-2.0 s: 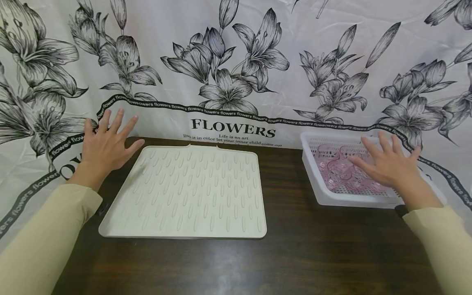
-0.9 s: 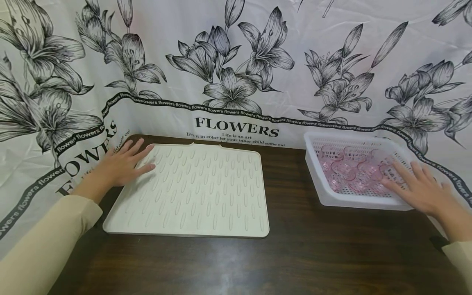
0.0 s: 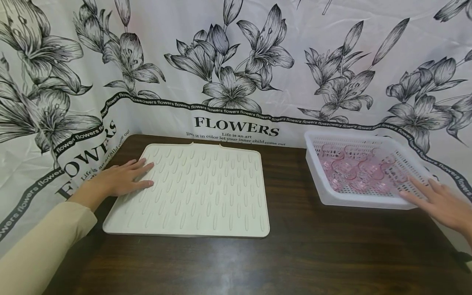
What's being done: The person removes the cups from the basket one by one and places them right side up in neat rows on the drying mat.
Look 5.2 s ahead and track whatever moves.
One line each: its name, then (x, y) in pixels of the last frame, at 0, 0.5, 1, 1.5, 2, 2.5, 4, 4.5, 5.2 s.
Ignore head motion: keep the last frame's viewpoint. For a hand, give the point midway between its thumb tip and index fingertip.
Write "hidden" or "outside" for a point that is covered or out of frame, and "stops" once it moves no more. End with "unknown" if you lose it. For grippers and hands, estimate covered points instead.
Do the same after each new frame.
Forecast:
white plastic basket: (369, 169) (369, 169) (370, 169) (368, 169) (362, 168) (355, 167) (334, 165) (327, 166) (326, 166)
right hand: (409, 185) (413, 190) (411, 189) (410, 188) (404, 187) (395, 186) (369, 182) (361, 182) (356, 163)

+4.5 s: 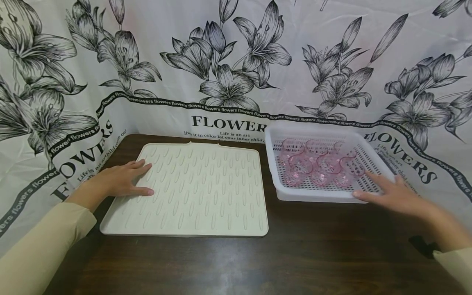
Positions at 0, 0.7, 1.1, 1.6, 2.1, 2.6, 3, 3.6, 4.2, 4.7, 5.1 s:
clear pink cup: (345, 170) (345, 170) (345, 170) (345, 170) (345, 170) (345, 170) (345, 170) (345, 170) (343, 171) (345, 165) (344, 155)
right hand: (360, 180) (354, 162) (351, 161) (348, 164) (347, 164) (344, 166) (342, 167) (342, 169) (342, 170) (344, 159) (346, 149)

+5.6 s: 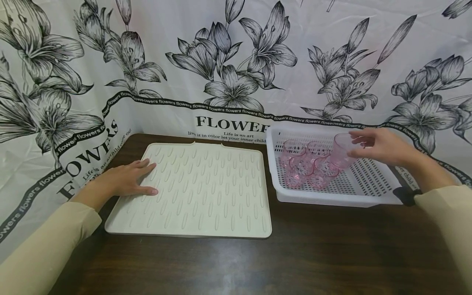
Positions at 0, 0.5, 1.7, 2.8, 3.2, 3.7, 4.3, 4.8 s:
clear pink cup: (343, 151) (325, 144) (271, 156) (242, 200) stops
right hand: (344, 142) (325, 137) (269, 150) (235, 198) (235, 197) (246, 176) (305, 130) (328, 129)

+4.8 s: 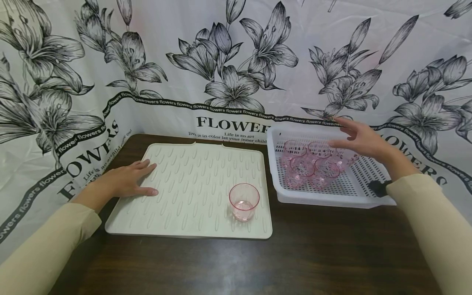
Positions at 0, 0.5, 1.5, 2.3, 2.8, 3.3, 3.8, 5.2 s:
clear pink cup: (342, 157) (342, 157) (342, 157) (342, 157) (343, 155) (343, 147) (338, 140) (272, 133)
right hand: (329, 130) (341, 133) (346, 143) (343, 153) (345, 152) (346, 140) (343, 129) (272, 125)

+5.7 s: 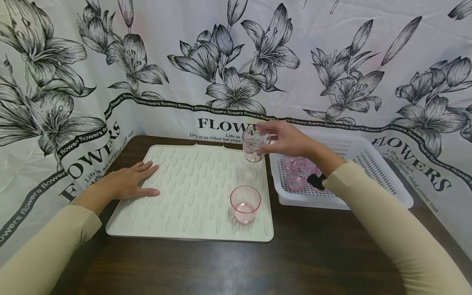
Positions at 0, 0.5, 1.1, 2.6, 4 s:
clear pink cup: (254, 143) (248, 154) (243, 164) stops
right hand: (252, 137) (241, 148) (238, 157) (310, 149) (324, 169)

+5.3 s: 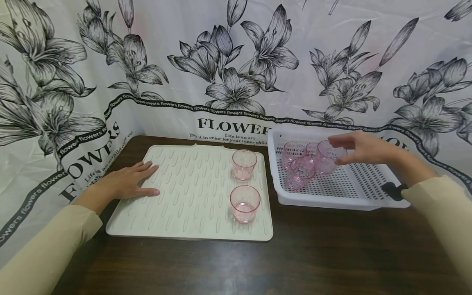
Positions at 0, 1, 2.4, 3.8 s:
clear pink cup: (329, 157) (283, 146) (210, 181) (198, 198)
right hand: (327, 151) (282, 138) (205, 177) (196, 186)

